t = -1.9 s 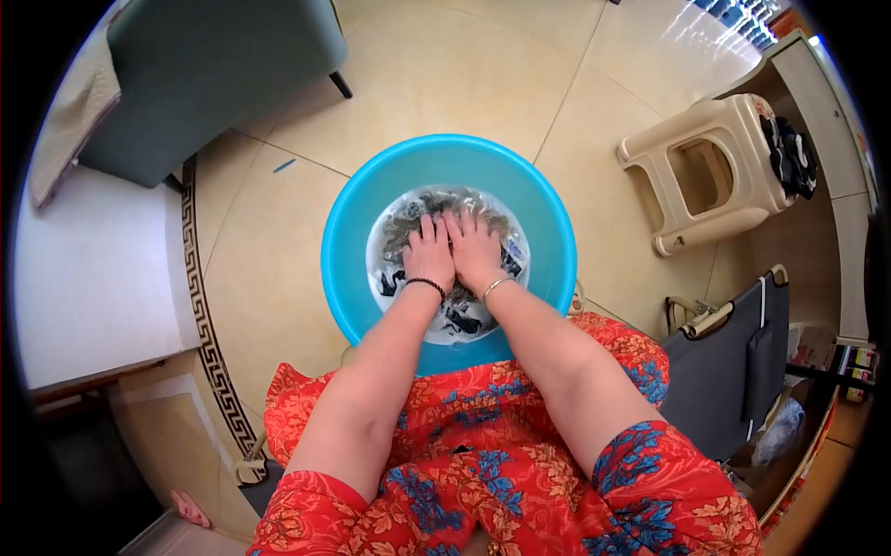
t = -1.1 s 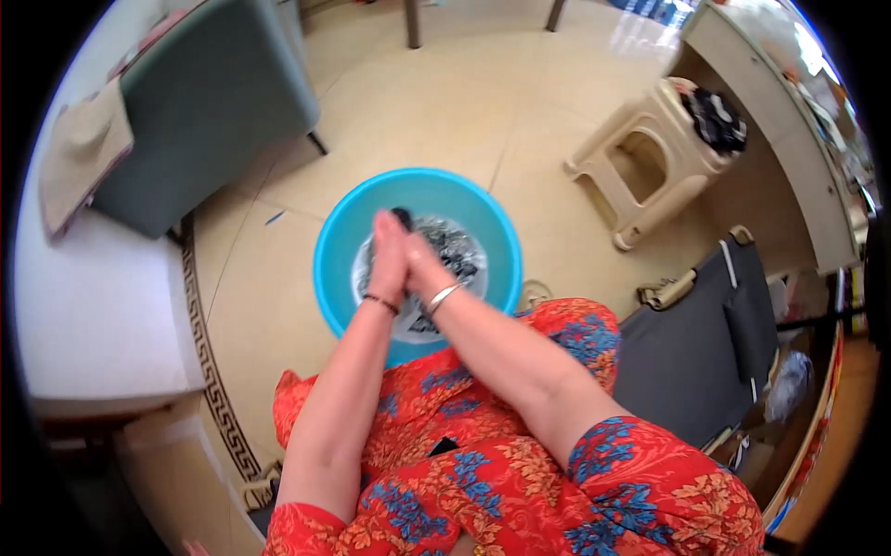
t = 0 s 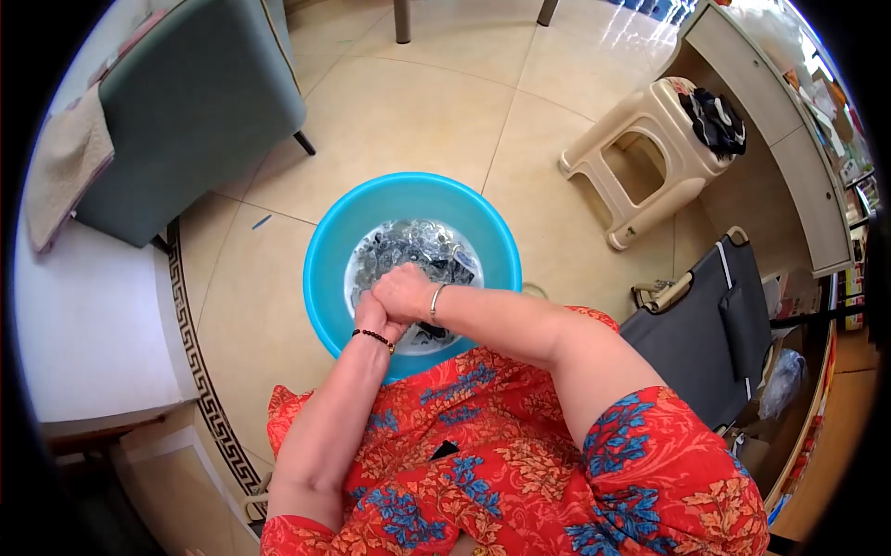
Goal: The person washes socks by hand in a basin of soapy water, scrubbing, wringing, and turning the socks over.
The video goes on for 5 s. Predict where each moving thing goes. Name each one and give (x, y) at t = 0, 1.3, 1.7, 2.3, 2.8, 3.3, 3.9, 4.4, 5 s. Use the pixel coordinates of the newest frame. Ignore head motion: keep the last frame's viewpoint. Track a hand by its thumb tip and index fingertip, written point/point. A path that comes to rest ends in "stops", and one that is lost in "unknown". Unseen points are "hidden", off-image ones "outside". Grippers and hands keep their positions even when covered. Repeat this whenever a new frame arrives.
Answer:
dark navy sock with blue logo: hidden hidden hidden hidden hidden (417, 274) (386, 276) stops
bunch of wet gray and black socks: (444, 274) (444, 274) (444, 274) (444, 274) (444, 274) (444, 274) (441, 319) (413, 290) (426, 268)
left hand: (372, 287)/(392, 280) (395, 290)/(392, 288) (389, 306)/(385, 304) (388, 302)/(380, 297) (409, 264)/(392, 239) (415, 273)/(410, 281) (443, 338)/(444, 315) (399, 266)/(404, 269) (413, 234)/(415, 233)
right hand: (389, 303)/(392, 300) (697, 111)/(715, 107) (715, 107)/(732, 102) (595, 87)/(602, 75) (415, 214)/(410, 206) (469, 168)/(456, 173) (468, 175)/(457, 178) (494, 162)/(476, 169) (507, 155)/(488, 161)

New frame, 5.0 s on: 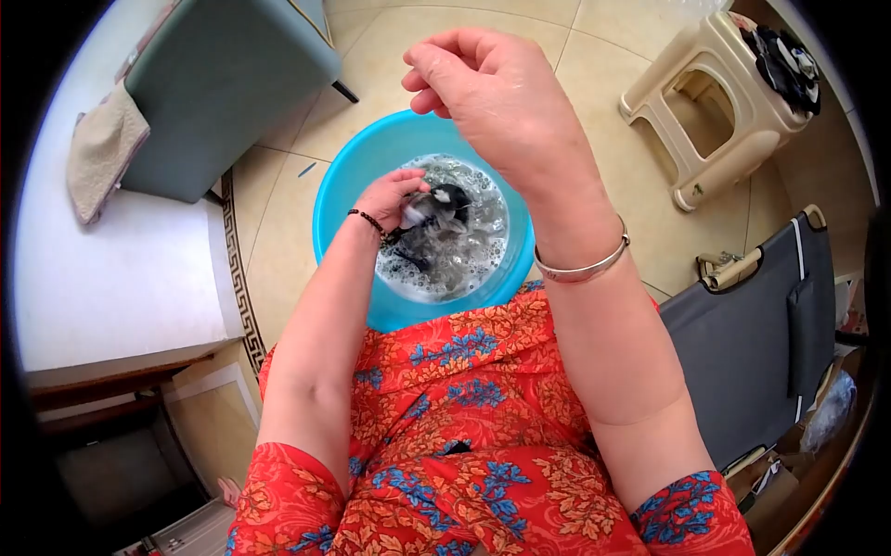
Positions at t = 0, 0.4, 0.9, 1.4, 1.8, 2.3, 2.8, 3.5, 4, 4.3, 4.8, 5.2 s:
dark navy sock with blue logo: (392, 218) (392, 218) (395, 244) (362, 194) (381, 189) (350, 204) (365, 189) (368, 189) (353, 184) (333, 171) (336, 181) (356, 194)
bunch of wet gray and black socks: (436, 210) (453, 227) (363, 254) stops
left hand: (421, 173)/(425, 172) (431, 262)/(427, 242) (378, 209)/(388, 213) (302, 174)/(324, 167) (335, 175)/(357, 176) (328, 182)/(361, 167) (335, 192)/(369, 185) (352, 200)/(367, 184) (305, 188)/(319, 174) (281, 179)/(296, 164) (315, 179)/(328, 160) (318, 182)/(327, 170)
right hand: (416, 54)/(411, 69) (419, 55)/(414, 70) (391, 96)/(395, 101) (386, 217)/(391, 203) (382, 168)/(383, 161) (340, 190)/(337, 173) (348, 210)/(354, 201) (330, 199)/(366, 154) (377, 182)/(375, 161) (358, 171)/(362, 153) (327, 189)/(337, 161) (342, 163)/(341, 173)

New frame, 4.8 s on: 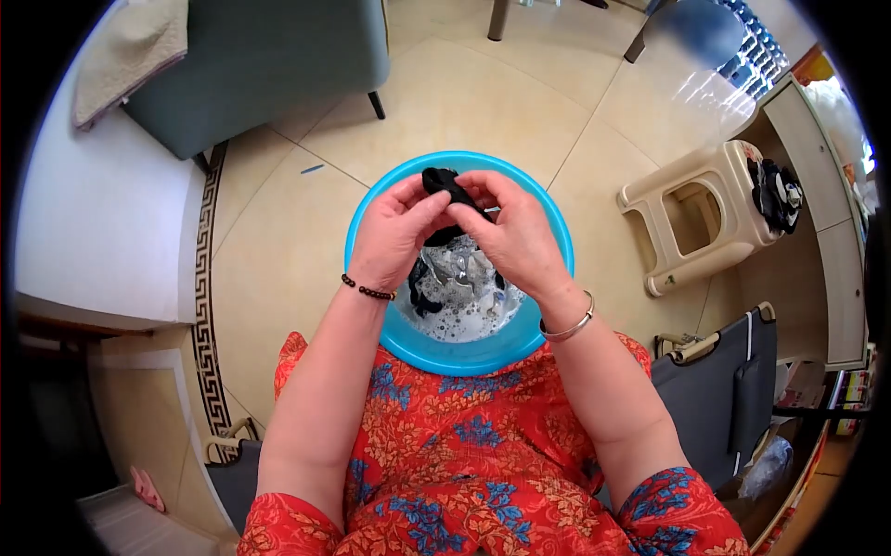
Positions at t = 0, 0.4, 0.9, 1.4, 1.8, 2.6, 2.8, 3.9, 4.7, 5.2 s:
dark navy sock with blue logo: (448, 202) (465, 222) (456, 221) (477, 214) (471, 208) (456, 221) (454, 221) (458, 241) (482, 213) (478, 212)
left hand: (440, 193)/(451, 179) (438, 197)/(448, 188) (434, 193)/(439, 182) (457, 221)/(436, 206) (438, 197)/(450, 198) (411, 188)/(435, 185) (409, 187)/(432, 183) (438, 212)/(464, 210) (463, 238)/(449, 204) (474, 258)/(483, 234)
right hand: (456, 209)/(462, 185) (477, 190)/(462, 197) (484, 194)/(462, 199) (500, 180)/(467, 184) (503, 187)/(489, 190) (510, 176)/(475, 198) (496, 175)/(463, 191) (476, 208)/(455, 213) (491, 213)/(495, 179) (485, 205)/(495, 184)

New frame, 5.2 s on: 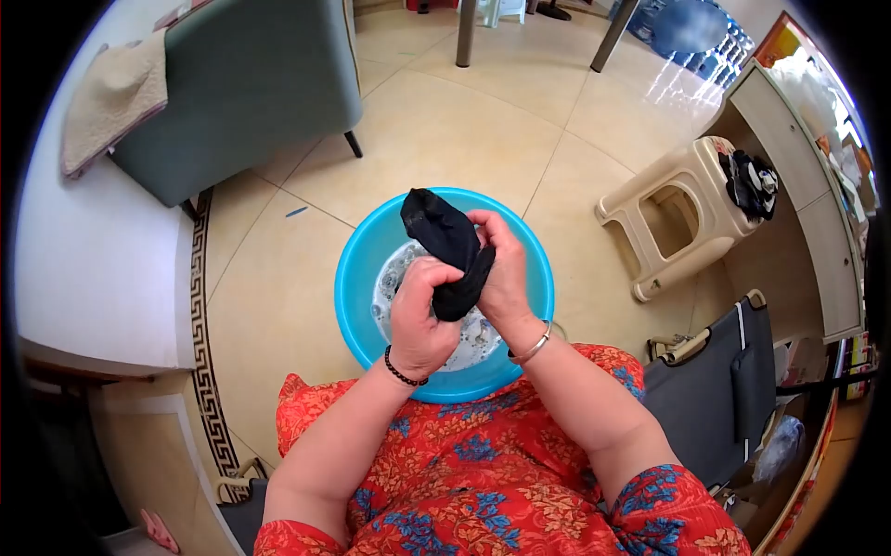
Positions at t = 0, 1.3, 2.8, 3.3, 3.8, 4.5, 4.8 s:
dark navy sock with blue logo: (451, 250) (436, 271) (422, 256) (450, 237) (447, 243) (462, 210) (441, 224)
left hand: (451, 293)/(456, 272) (417, 261)/(434, 248) (423, 261)/(425, 236) (377, 258)/(385, 245) (343, 242)/(365, 232) (336, 240)/(364, 224) (300, 237)/(333, 227)
right hand: (459, 242)/(466, 221) (449, 253)/(442, 241) (457, 250)/(456, 247) (528, 201)/(512, 194) (552, 193)/(535, 187) (593, 173)/(573, 163) (580, 179)/(562, 171)

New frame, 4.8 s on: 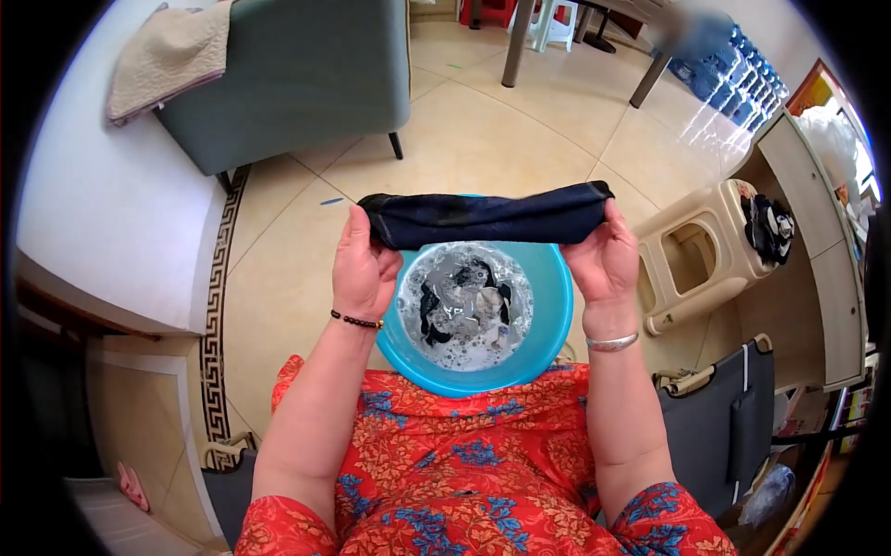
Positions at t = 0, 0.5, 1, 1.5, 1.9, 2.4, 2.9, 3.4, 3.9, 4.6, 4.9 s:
dark navy sock with blue logo: (483, 220) (480, 242) (504, 268) (471, 278) (451, 279) (454, 288) (454, 282) (463, 267) (461, 282) (457, 288) (452, 270)
left hand: (349, 212)/(383, 208) (361, 217)/(396, 212) (479, 259)/(477, 226) (455, 249)/(475, 252) (439, 242)/(463, 239) (434, 242)/(460, 238) (438, 241)/(461, 235) (442, 245)/(458, 242) (450, 254)/(462, 256) (435, 242)/(450, 243) (430, 241)/(444, 238)
right hand: (610, 198)/(596, 188) (596, 203)/(580, 193) (513, 240)/(493, 219) (495, 229)/(486, 244) (485, 244)/(489, 246) (523, 215)/(514, 245) (489, 238)/(486, 246) (489, 238)/(482, 247) (475, 252)/(478, 249) (497, 236)/(489, 252) (454, 273)/(469, 253)

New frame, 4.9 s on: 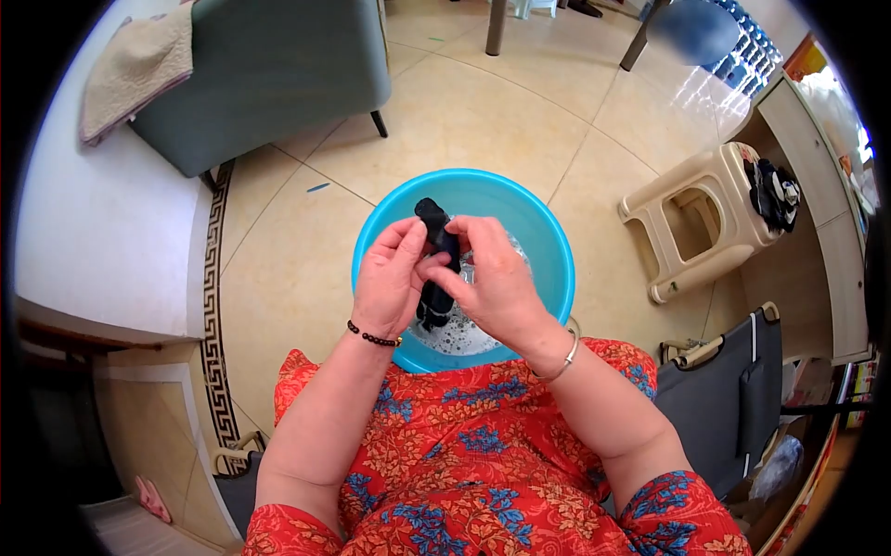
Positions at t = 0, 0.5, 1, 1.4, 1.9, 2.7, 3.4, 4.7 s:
dark navy sock with blue logo: (439, 256) (457, 268) (450, 255) (454, 275) (467, 270) (449, 288) (450, 281) (405, 243)
left hand: (412, 226)/(428, 221) (436, 235)/(448, 220) (427, 227)/(438, 217) (416, 219)/(442, 227) (437, 238)/(450, 234) (454, 262)/(454, 252) (453, 255)/(455, 249) (384, 209)/(390, 203)
right hand: (441, 260)/(456, 236) (476, 220)/(456, 224) (474, 221)/(465, 221) (475, 214)/(454, 238) (485, 205)/(467, 226) (459, 250)/(460, 246) (467, 231)/(470, 239) (458, 301)/(452, 282)

